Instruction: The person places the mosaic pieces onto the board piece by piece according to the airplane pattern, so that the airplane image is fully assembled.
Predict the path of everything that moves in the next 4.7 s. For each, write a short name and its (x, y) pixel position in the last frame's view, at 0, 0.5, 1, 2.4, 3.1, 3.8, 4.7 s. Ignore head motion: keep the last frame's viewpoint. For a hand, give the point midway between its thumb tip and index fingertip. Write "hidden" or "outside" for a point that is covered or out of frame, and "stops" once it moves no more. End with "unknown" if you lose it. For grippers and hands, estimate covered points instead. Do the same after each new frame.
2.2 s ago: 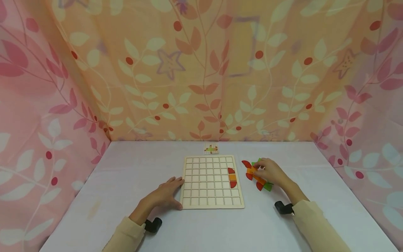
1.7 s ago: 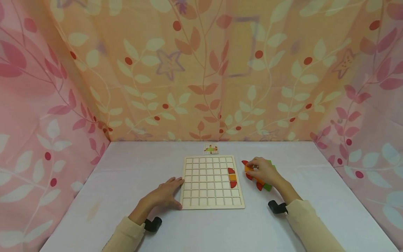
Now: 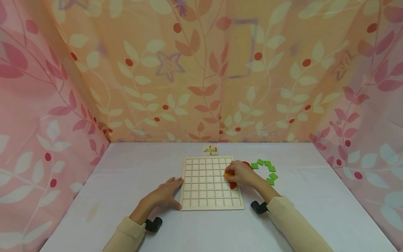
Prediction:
right hand: (225, 178) (222, 180) (222, 181) (249, 173) (253, 178) stops

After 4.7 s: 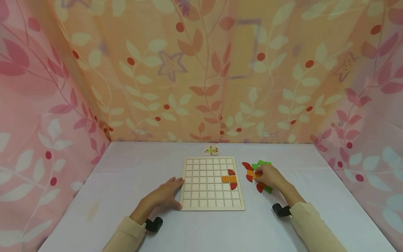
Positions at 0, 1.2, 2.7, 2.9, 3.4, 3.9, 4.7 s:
orange square tile: (256, 176) (249, 174) (231, 179) (228, 181) (226, 184) stops
right hand: (255, 179) (247, 176) (228, 182) (226, 184) (223, 188) (223, 189) (231, 177)

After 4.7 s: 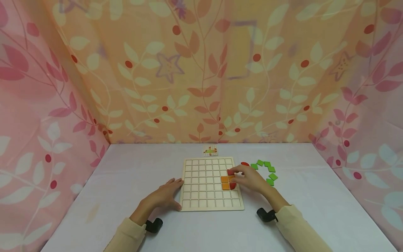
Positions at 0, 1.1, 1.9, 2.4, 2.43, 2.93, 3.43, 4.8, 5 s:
green square tile: (260, 162) (260, 162) (260, 162) (259, 161) (259, 161) (256, 162) (250, 164) (222, 174) (219, 177)
right hand: (230, 176) (257, 163) (258, 164) (258, 162) (258, 162) (255, 162) (248, 165) (220, 176) (216, 179)

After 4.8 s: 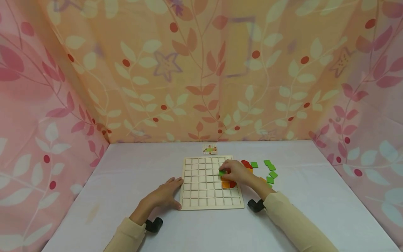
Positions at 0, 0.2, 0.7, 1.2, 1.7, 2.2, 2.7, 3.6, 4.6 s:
green square tile: (268, 162) (268, 162) (268, 162) (268, 162) (268, 162) (268, 162) (268, 162) (266, 162) (253, 164)
right hand: (219, 175) (216, 178) (213, 181) (214, 181) (224, 171) (249, 160) (264, 161) (266, 163) (250, 166)

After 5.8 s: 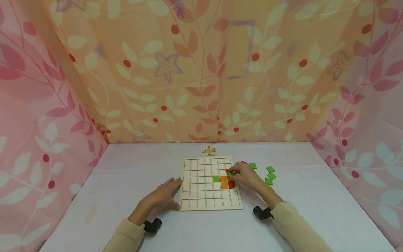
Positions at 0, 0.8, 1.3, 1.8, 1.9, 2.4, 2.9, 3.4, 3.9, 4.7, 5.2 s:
green square tile: (232, 174) (221, 179) (218, 181) (216, 185) stops
right hand: (228, 176) (219, 181) (216, 184) (213, 188) (213, 189) (214, 189) (214, 188) (217, 185) (231, 176) (254, 164) (265, 167)

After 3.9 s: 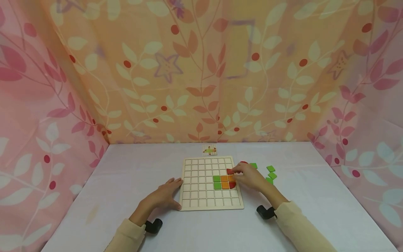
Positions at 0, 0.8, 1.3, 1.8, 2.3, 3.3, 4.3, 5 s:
green square tile: (271, 169) (271, 169) (271, 169) (271, 168) (271, 167) (259, 164) (244, 165) (234, 166)
right hand: (231, 176) (254, 164) (266, 167) (271, 171) (271, 170) (256, 167) (242, 166) (233, 167)

